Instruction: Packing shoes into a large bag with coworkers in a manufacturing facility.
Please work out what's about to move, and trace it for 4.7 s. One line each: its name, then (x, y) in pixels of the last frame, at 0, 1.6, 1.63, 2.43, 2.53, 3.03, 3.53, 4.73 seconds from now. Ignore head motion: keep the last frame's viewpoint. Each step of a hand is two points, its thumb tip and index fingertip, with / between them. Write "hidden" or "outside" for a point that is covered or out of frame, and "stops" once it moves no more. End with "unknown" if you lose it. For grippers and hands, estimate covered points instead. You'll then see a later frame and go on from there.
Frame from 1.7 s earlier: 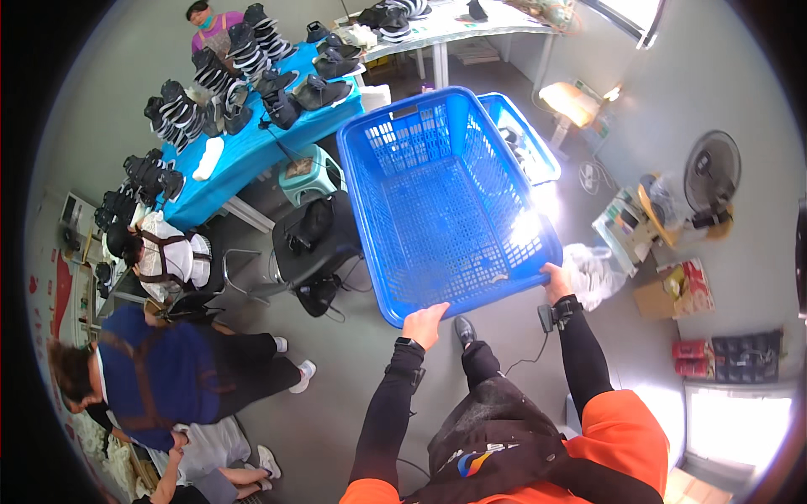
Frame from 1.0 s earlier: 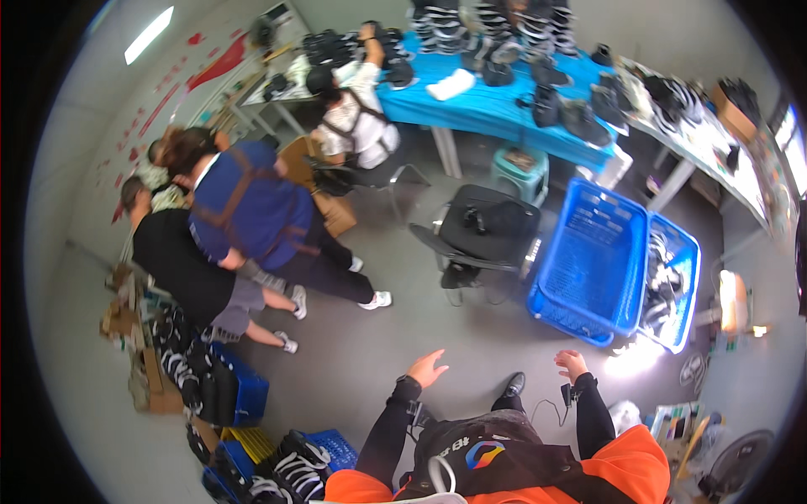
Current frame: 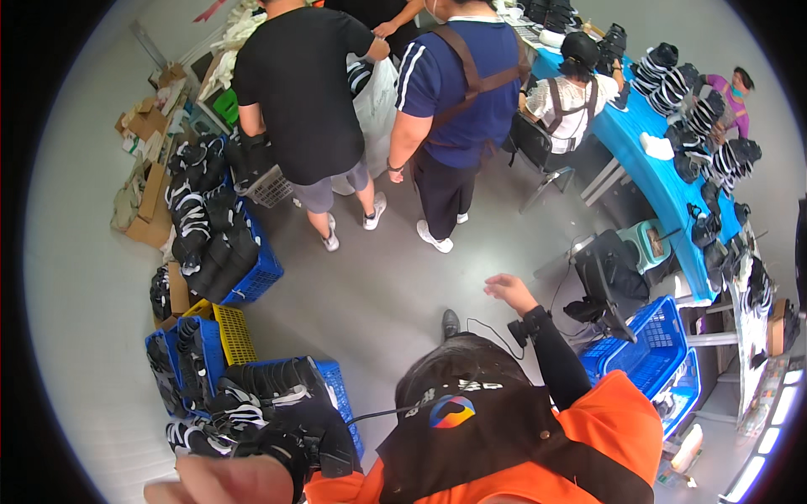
right hand: (487, 283)/(483, 280) (444, 238)/(439, 236) (444, 238)/(439, 236) (453, 237)/(450, 235) (445, 238)/(442, 236) (473, 236)/(470, 234) (454, 213)/(450, 210) (373, 203)/(365, 201)

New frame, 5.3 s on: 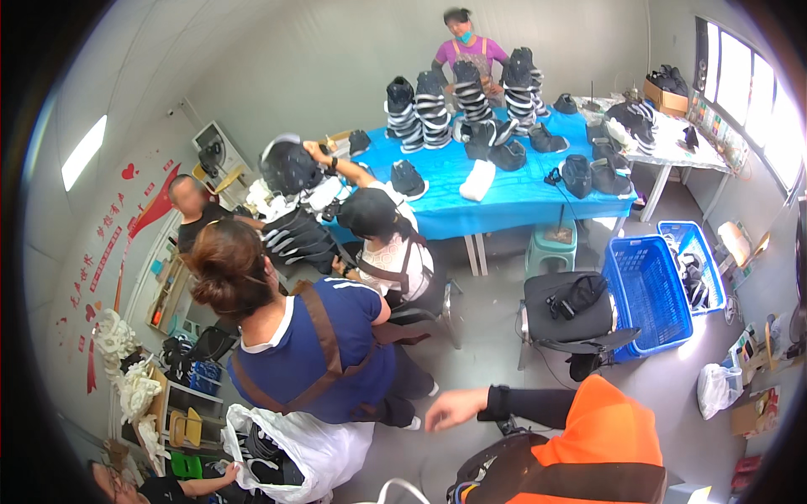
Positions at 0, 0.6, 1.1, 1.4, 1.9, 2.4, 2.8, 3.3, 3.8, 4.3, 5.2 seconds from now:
right hand: (439, 426)/(430, 426) (434, 406)/(427, 406) (421, 420)/(412, 422) (414, 430)/(406, 432) (382, 474)/(377, 472) (345, 499)/(340, 499) (338, 496)/(334, 496) (338, 495)/(335, 495) (344, 498)/(340, 498) (350, 499)/(345, 498) outside

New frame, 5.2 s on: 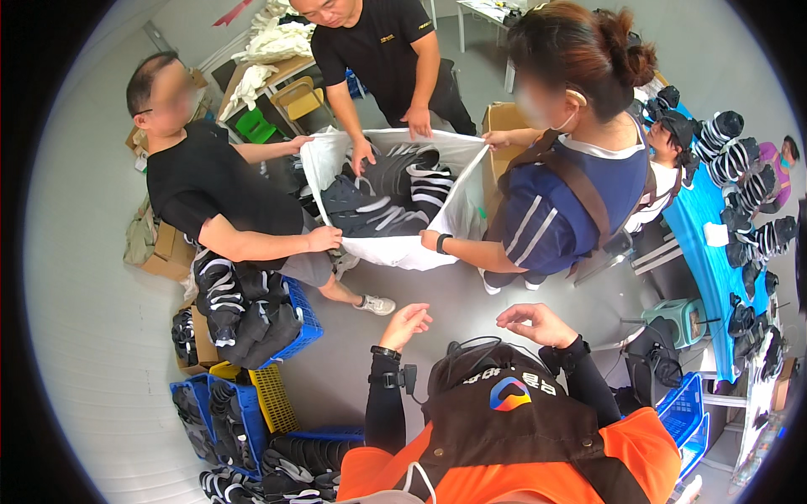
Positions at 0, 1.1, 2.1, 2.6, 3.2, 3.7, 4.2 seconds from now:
left hand: (424, 309)/(429, 305) (414, 268)/(415, 265) (490, 329)/(489, 322) (528, 322)/(527, 315) (510, 303)/(509, 297) (500, 303)/(500, 298) (451, 312)/(450, 308)
right hand: (510, 324)/(501, 319) (518, 326)/(511, 319) (522, 345)/(508, 329) (555, 340)/(545, 325) (556, 322)/(546, 309) (546, 323)/(536, 311) (496, 317)/(490, 305)

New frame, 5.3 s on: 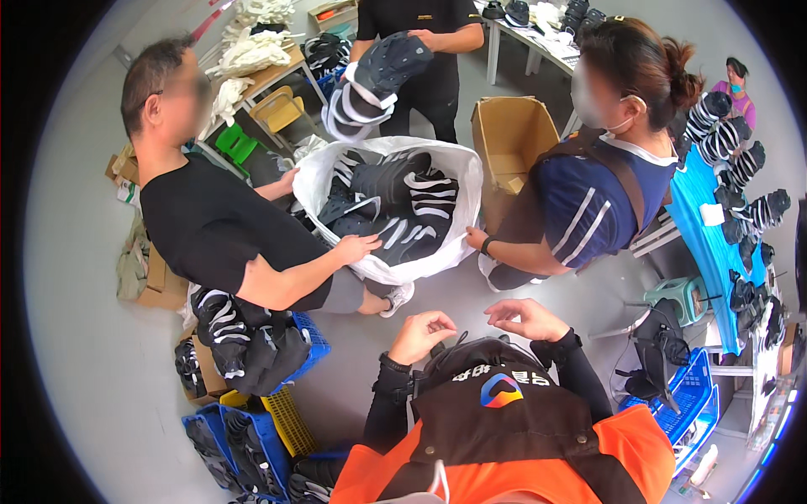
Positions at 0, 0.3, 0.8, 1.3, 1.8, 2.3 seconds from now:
left hand: (454, 330)/(451, 327) (450, 328)/(448, 325) (449, 325)/(447, 321) (441, 320)/(439, 317) (444, 321)/(443, 313) (463, 333)/(462, 319)

